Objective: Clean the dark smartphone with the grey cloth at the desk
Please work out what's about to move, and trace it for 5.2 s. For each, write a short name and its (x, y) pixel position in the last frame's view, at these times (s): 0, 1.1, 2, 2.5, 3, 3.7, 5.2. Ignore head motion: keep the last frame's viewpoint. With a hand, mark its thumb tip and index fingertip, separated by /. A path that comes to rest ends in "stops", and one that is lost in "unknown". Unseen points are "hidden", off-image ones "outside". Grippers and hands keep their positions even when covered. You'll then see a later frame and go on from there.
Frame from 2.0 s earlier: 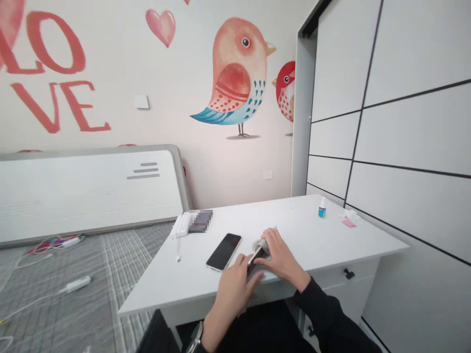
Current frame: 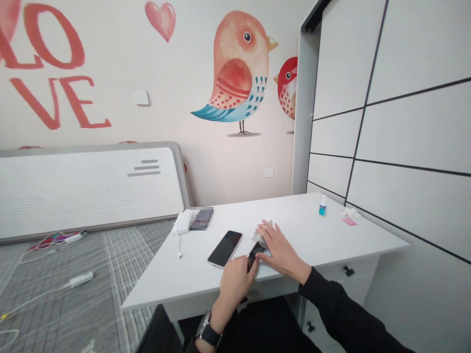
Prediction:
grey cloth: (262, 235) (262, 236) (251, 260) (257, 239) (250, 260) (259, 245) (260, 234)
right hand: (251, 265)/(251, 236) (253, 260)/(253, 235) (249, 287)/(244, 247) (251, 268)/(249, 239) (245, 290)/(243, 245) (247, 274)/(248, 239) (252, 260)/(255, 230)

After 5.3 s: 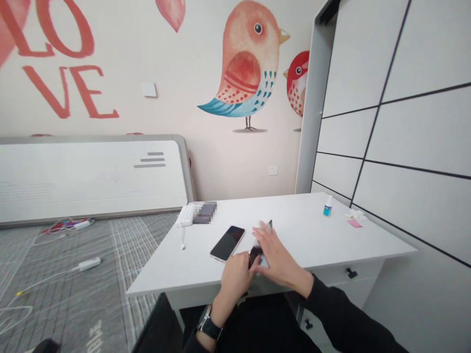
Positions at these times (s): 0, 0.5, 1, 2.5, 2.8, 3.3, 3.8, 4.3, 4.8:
dark smartphone with white back: (258, 249) (263, 237) (257, 244) (263, 235) (263, 239) (257, 243) (260, 242) (259, 237) (267, 234)
grey cloth: (263, 239) (251, 248) (259, 234) (252, 253) (253, 246) (255, 236) (268, 226) (268, 227) (268, 218)
left hand: (256, 255)/(250, 262) (254, 258)/(252, 258) (257, 254)/(250, 261) (253, 257)/(250, 258) (256, 256)/(251, 261) (256, 255)/(250, 260) (258, 252)/(251, 261) (262, 239)/(262, 242) (268, 244)/(265, 230)
right hand: (250, 270)/(252, 231) (249, 286)/(246, 239) (255, 259)/(254, 229) (247, 283)/(243, 244) (249, 274)/(248, 237) (253, 266)/(252, 233) (257, 251)/(259, 224) (267, 230)/(261, 222) (278, 216)/(274, 210)

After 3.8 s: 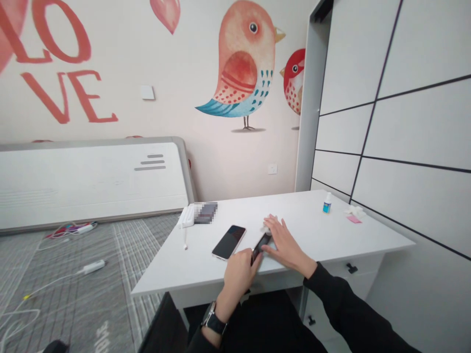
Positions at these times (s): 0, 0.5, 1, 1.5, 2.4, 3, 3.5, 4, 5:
dark smartphone with white back: (261, 243) (260, 237) (268, 235) (265, 242) (265, 243) (263, 241) (264, 238) (263, 242) (263, 247)
grey cloth: (269, 227) (269, 228) (268, 219) (264, 226) (265, 229) (262, 232) (258, 234) (257, 232) (258, 237)
left hand: (259, 253)/(253, 263) (263, 240)/(263, 242) (269, 245)/(266, 231) (266, 244)/(267, 250) (265, 247)/(266, 248) (264, 248)/(266, 249) (265, 244)/(265, 242) stops
right hand: (258, 252)/(260, 225) (267, 230)/(262, 223) (277, 217)/(274, 211) (257, 231)/(258, 217) (259, 232)/(258, 217) (254, 230)/(251, 227) (259, 225)/(256, 221) (258, 221)/(258, 225) (258, 234)/(253, 216)

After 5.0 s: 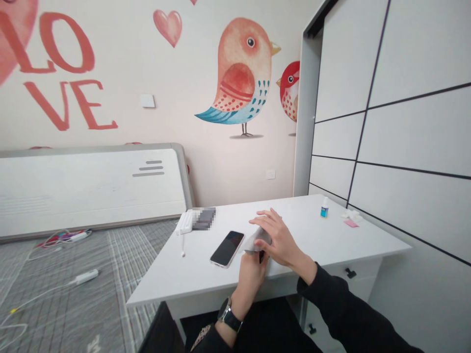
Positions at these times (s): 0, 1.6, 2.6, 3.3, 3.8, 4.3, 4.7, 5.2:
dark smartphone with white back: (261, 251) hidden (261, 245) (262, 248) (262, 250) (263, 249) (271, 248) (278, 250)
grey cloth: (256, 240) (259, 238) (260, 232) (260, 244) (262, 235) (263, 234) (275, 237) (283, 237)
right hand: (256, 237)/(251, 220) (256, 240)/(251, 217) (257, 239)/(251, 218) (254, 247)/(249, 221) (258, 236)/(254, 218) (258, 234)/(257, 225) (281, 230)/(283, 239) (294, 224)/(291, 237)

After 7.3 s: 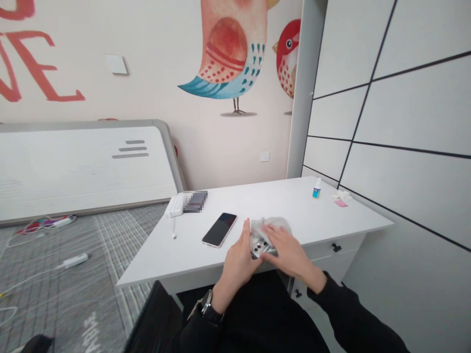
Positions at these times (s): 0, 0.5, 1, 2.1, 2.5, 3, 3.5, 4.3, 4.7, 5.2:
dark smartphone with white back: (263, 244) (269, 234) (267, 237) (269, 240) (269, 237) (264, 239) (269, 234) (268, 235) (265, 229) (260, 231)
grey cloth: (270, 229) (263, 234) (276, 222) (266, 241) (264, 239) (268, 223) (262, 235) (278, 218) (276, 222) (263, 216)
left hand: (260, 253)/(247, 219) (259, 253)/(247, 219) (261, 252)/(247, 220) (257, 255)/(249, 220) (258, 255)/(250, 220) (260, 251)/(250, 219) (259, 253)/(249, 220) (262, 250)/(250, 220) (259, 234)/(257, 225) (253, 232)/(249, 221)
right hand: (258, 255)/(260, 228) (257, 268)/(252, 238) (263, 246)/(265, 225) (260, 270)/(255, 234) (259, 268)/(252, 236) (260, 247)/(261, 223) (259, 259)/(253, 232) (269, 234)/(268, 219) (271, 237)/(264, 219) (264, 229)/(252, 213)

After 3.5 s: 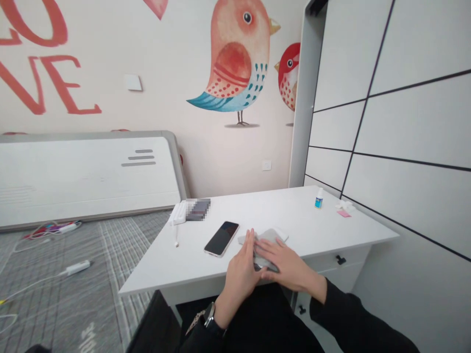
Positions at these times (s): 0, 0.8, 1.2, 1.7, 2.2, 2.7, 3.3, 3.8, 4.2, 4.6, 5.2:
dark smartphone with white back: (271, 245) (270, 246) (267, 240) (262, 242) (264, 246) (275, 238) (274, 237) (268, 241) (270, 244) (275, 241) (269, 255)
grey cloth: (264, 246) (280, 229) (278, 233) (266, 226) (272, 231) (266, 241) (265, 242) (279, 228) (269, 237) (270, 244) (280, 242)
left hand: (261, 265)/(251, 230) (264, 262)/(253, 230) (261, 245)/(259, 236) (255, 243)/(251, 231) (264, 255)/(258, 236) (263, 254)/(251, 226) (264, 255)/(252, 226) (267, 256)/(251, 226) (264, 255)/(251, 226) (266, 256)/(252, 227) (259, 259)/(261, 247)
right hand: (261, 272)/(255, 243) (271, 246)/(270, 230) (273, 248)/(266, 230) (266, 240)/(255, 223) (268, 249)/(261, 234) (260, 265)/(255, 240) (263, 265)/(257, 241) (270, 250)/(269, 231) (259, 262)/(257, 234) (267, 279)/(262, 241) (266, 268)/(269, 244)

